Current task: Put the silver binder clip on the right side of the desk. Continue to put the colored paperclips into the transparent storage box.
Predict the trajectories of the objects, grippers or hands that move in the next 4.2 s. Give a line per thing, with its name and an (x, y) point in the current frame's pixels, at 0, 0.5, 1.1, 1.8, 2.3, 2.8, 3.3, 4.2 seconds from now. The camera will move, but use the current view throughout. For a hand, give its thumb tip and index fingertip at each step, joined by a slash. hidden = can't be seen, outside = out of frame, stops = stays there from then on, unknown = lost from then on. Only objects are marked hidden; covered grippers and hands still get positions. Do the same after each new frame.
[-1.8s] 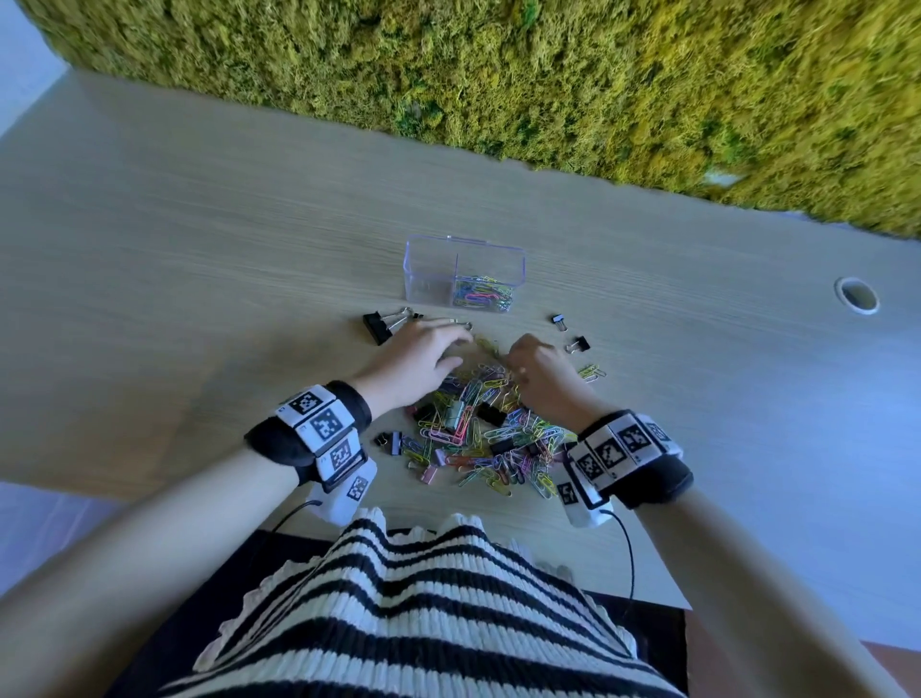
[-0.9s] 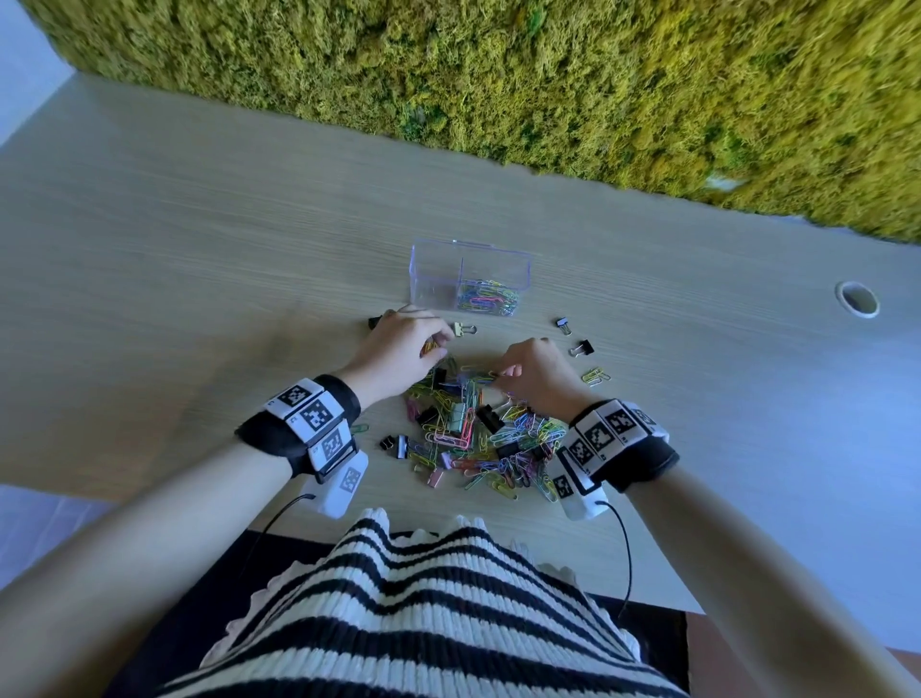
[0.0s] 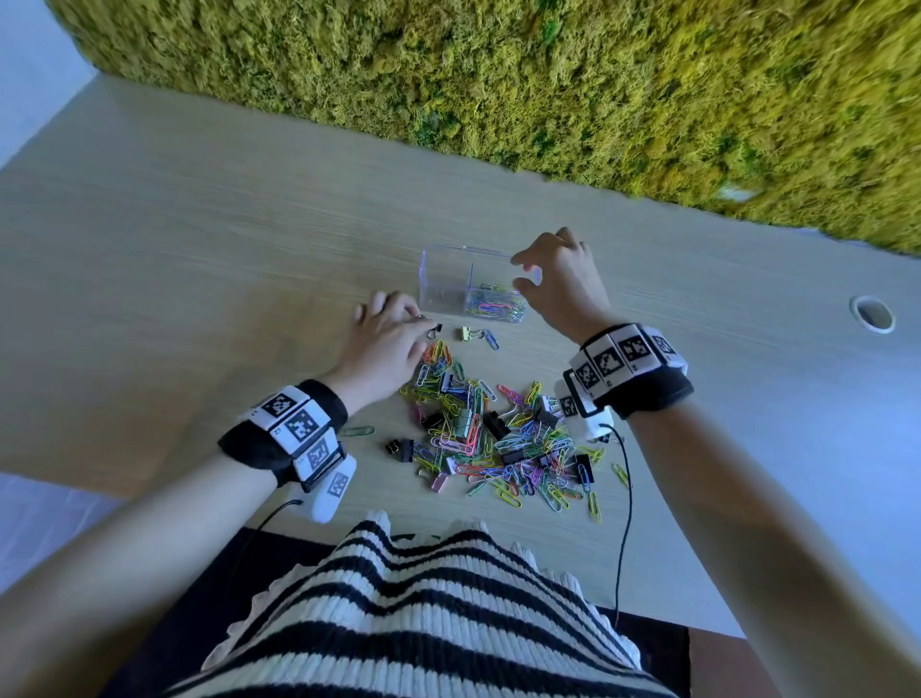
wide black binder clip: (495, 425) (495, 425) (495, 421) (535, 381) (565, 351) stops
small black binder clip: hidden hidden (444, 387) (445, 383) (445, 377) (453, 339) (427, 336) (427, 336)
left hand: (423, 343)/(432, 322) (430, 377)/(457, 368) (448, 408)/(446, 380) (457, 401)/(452, 378) (456, 388)/(453, 365) (455, 355)/(460, 338) (404, 352)/(408, 338) (445, 394)/(464, 376)
right hand: (520, 277)/(515, 262) (515, 378)/(482, 351) (493, 431)/(504, 424) (533, 364)/(525, 339) (538, 399)/(538, 387) (547, 414)/(551, 414) (543, 390)/(534, 362) (523, 395)/(477, 372)

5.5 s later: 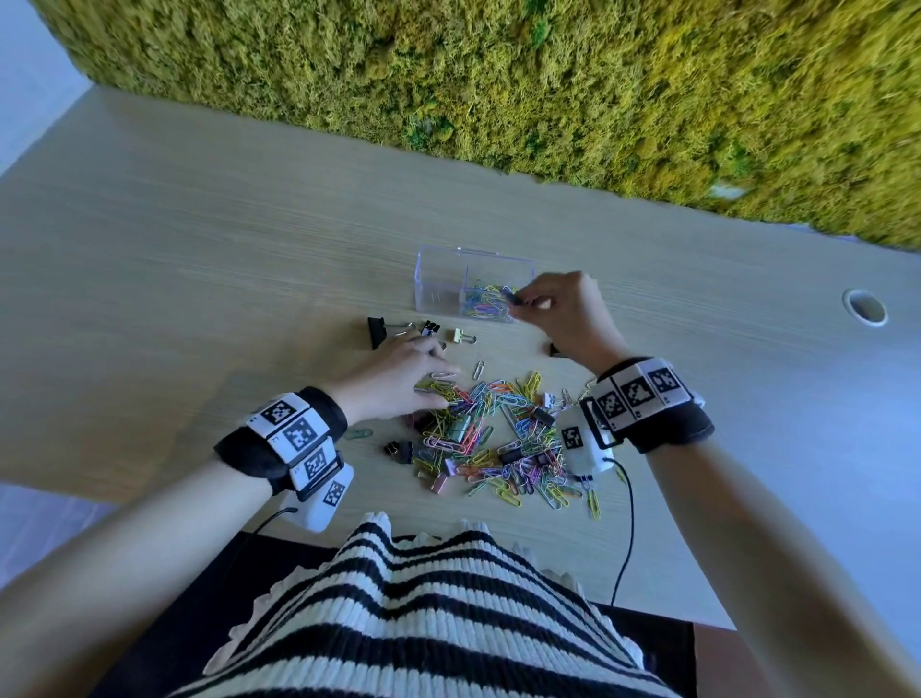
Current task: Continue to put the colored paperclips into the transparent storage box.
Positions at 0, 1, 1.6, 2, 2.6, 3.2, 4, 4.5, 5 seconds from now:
bunch of colored paperclips: hidden hidden (495, 383) (483, 370) (470, 373) (467, 377) (464, 381) (509, 327) hidden
left hand: (449, 400)/(461, 368) (431, 396)/(447, 364) (444, 389)/(455, 370) (457, 381)/(458, 369) (446, 374)/(456, 353) (453, 383)/(453, 362) (442, 372)/(446, 357) (443, 303)/(426, 237) (441, 291)/(440, 236)
right hand: (511, 308)/(515, 300) (543, 303)/(514, 270) (522, 382)/(500, 375) (471, 387)/(497, 383) (497, 383)/(480, 382) (528, 398)/(528, 394) (487, 384)/(477, 376) (507, 320)/(505, 309) (524, 277)/(498, 257)

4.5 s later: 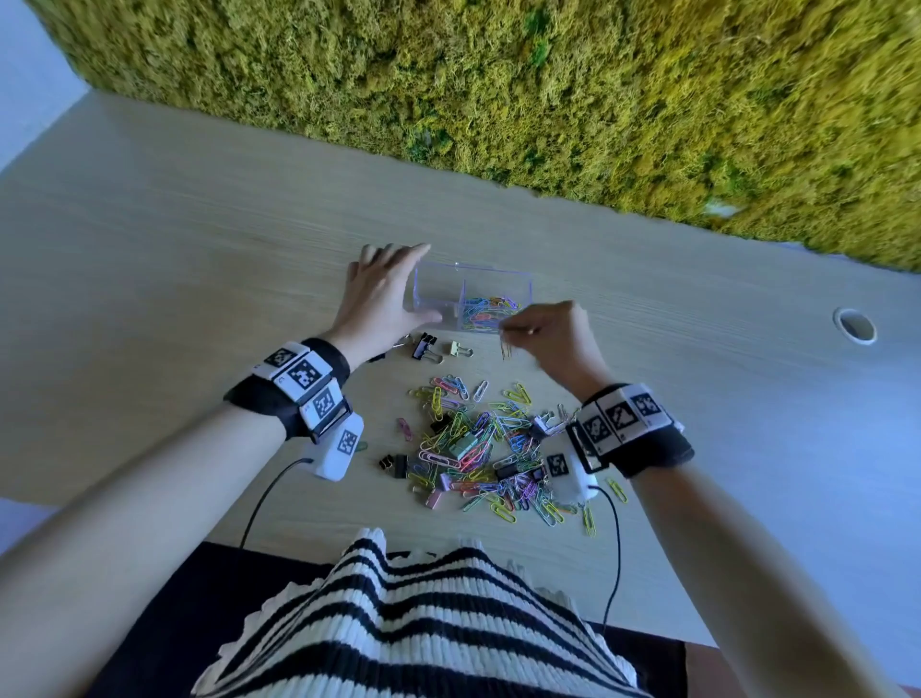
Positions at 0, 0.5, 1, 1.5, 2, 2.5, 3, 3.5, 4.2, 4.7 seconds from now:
silver binder clip: (543, 426) (542, 423) (541, 419) (540, 416) (564, 389) (588, 362) stops
black binder clip: hidden hidden hidden hidden (545, 422) (544, 417) (543, 410) (570, 338) (582, 343) (582, 343)
black binder clip: (440, 423) (440, 423) (440, 423) (442, 422) (441, 421) (441, 425) (442, 418) hidden hidden (446, 377)
left hand: (441, 317)/(425, 250) (439, 304)/(439, 250) (449, 367)/(449, 345) (448, 442)/(453, 422) (444, 433)/(450, 414) (444, 439)/(450, 418) (440, 411)/(443, 403) (419, 337)/(422, 326) (450, 401)/(460, 383) (437, 385)/(444, 372)
right hand: (504, 335)/(503, 323) (522, 292)/(496, 272) (528, 434)/(538, 413) (537, 426)/(528, 411) (571, 374)/(560, 368) (528, 428)/(538, 412) (542, 418)/(538, 409) (566, 354)/(566, 335) (506, 428)/(485, 371) (481, 417)/(471, 395)

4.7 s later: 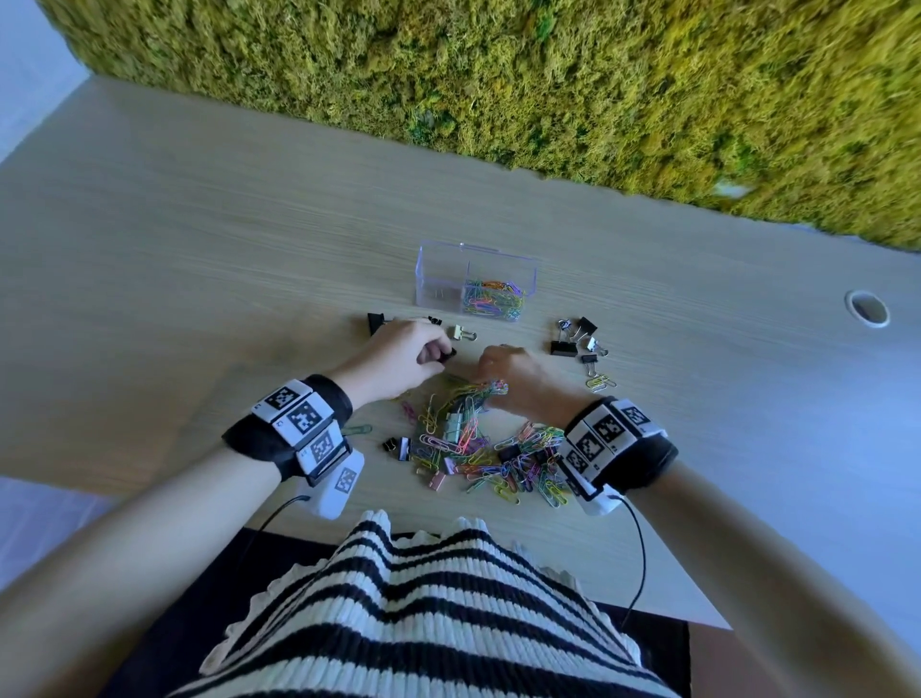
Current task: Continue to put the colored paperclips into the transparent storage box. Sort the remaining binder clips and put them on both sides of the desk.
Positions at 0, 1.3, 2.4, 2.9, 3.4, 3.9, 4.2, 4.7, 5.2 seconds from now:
black binder clip: (448, 355) (453, 354) (453, 354) (453, 354) (453, 354) (453, 354) (453, 354) (466, 359) (456, 345)
bunch of colored paperclips: hidden hidden hidden hidden (471, 383) (493, 379) (514, 299) hidden hidden
left hand: (440, 368)/(448, 355) (438, 281)/(434, 234) (438, 361)/(437, 341) (446, 380)/(458, 348) (432, 379)/(437, 362) (438, 394)/(439, 372) (458, 366)/(453, 363) (449, 357)/(477, 355) (413, 383)/(418, 357)
right hand: (485, 401)/(474, 379) (505, 270)/(490, 254) (554, 386)/(544, 368) (504, 403)/(477, 367) (475, 395)/(456, 367) (495, 379)/(492, 375) (513, 293)/(513, 287) (528, 279)/(501, 260) (537, 337)/(523, 303)

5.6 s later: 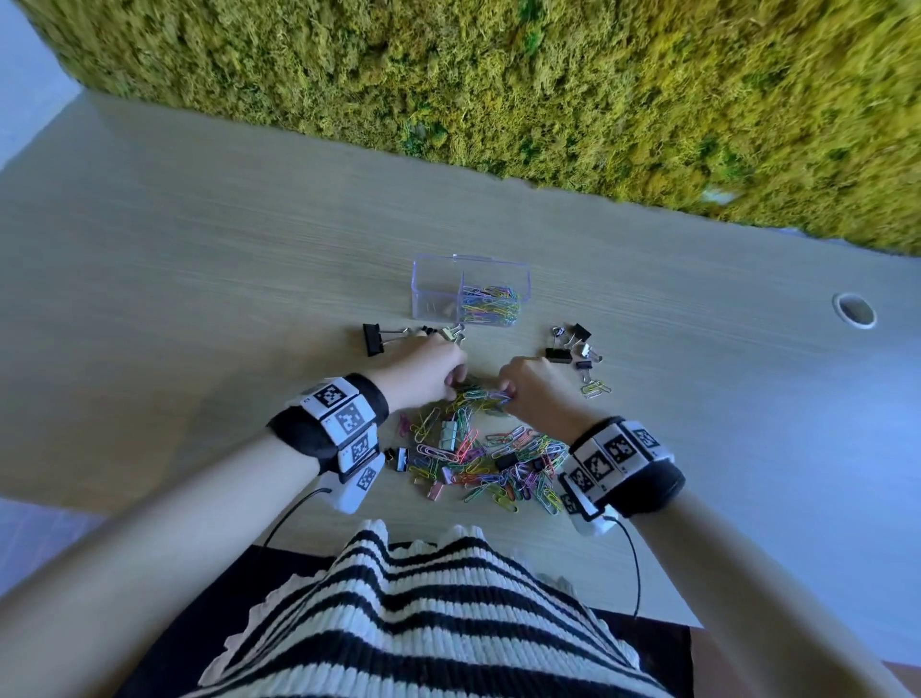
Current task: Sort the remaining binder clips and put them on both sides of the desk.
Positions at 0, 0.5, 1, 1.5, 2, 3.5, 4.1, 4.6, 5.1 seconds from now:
bunch of colored paperclips: (489, 396) (481, 390) (484, 387) (501, 275) (478, 291) hidden hidden hidden hidden
bunch of colored paperclips: hidden hidden hidden hidden hidden (473, 388) (502, 351) hidden hidden
left hand: (453, 398)/(457, 384) (433, 379)/(434, 368) (434, 395)/(436, 374) (454, 400)/(454, 386) (416, 400)/(406, 382) (438, 389)/(436, 376) (445, 408)/(452, 377) (430, 402)/(433, 379) (461, 407)/(464, 391)
right hand: (509, 400)/(498, 391) (472, 415)/(460, 368) (492, 391)/(489, 383) (509, 277)/(502, 273) (524, 303)/(480, 273) (468, 400)/(466, 376) (504, 356)/(501, 346) (491, 286)/(486, 264) (608, 397)/(613, 367)

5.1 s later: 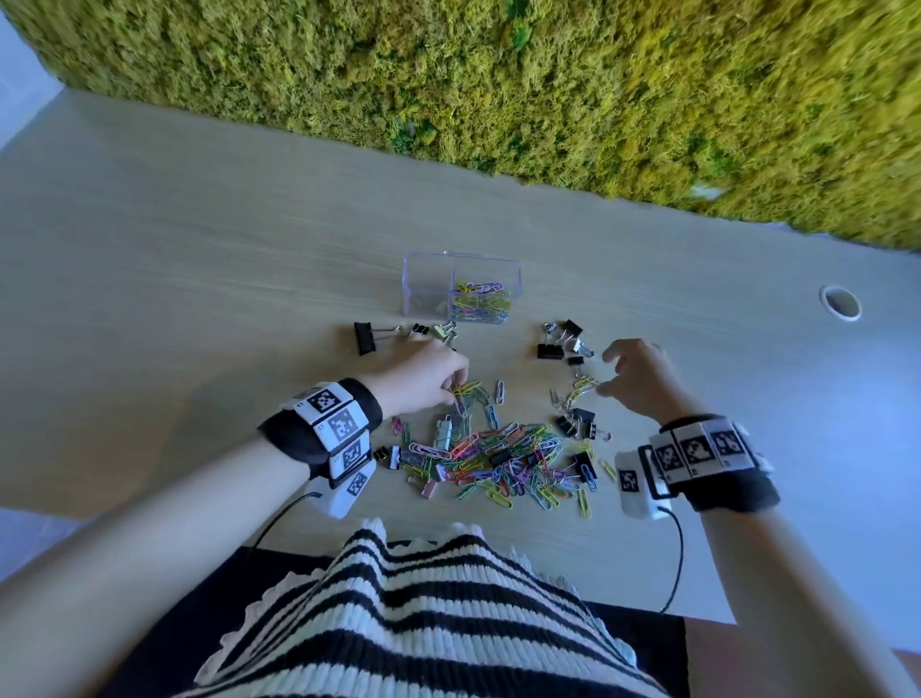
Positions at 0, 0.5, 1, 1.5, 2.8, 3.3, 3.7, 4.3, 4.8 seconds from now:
mint green binder clip: (443, 433) (443, 433) (443, 433) (458, 426) (425, 362) (418, 359) (412, 356) hidden hidden
small black binder clip: (583, 416) (557, 411) (528, 405) (519, 395) (512, 388) (565, 357) (583, 380) stops
left hand: (454, 404)/(456, 389) (355, 423)/(351, 386) (384, 454)/(395, 425) (460, 431)/(465, 410) (425, 357)/(420, 355) (450, 389)/(464, 356) (463, 436)/(488, 389) (430, 399)/(433, 378) (442, 422)/(464, 366)
right hand: (600, 392)/(605, 363) (564, 423)/(553, 405) (588, 501)/(597, 447) (524, 392)/(530, 391) (512, 393)/(518, 390) (558, 361)/(552, 359) (531, 378)/(504, 356) (461, 420)/(466, 379) (482, 395)/(474, 395)

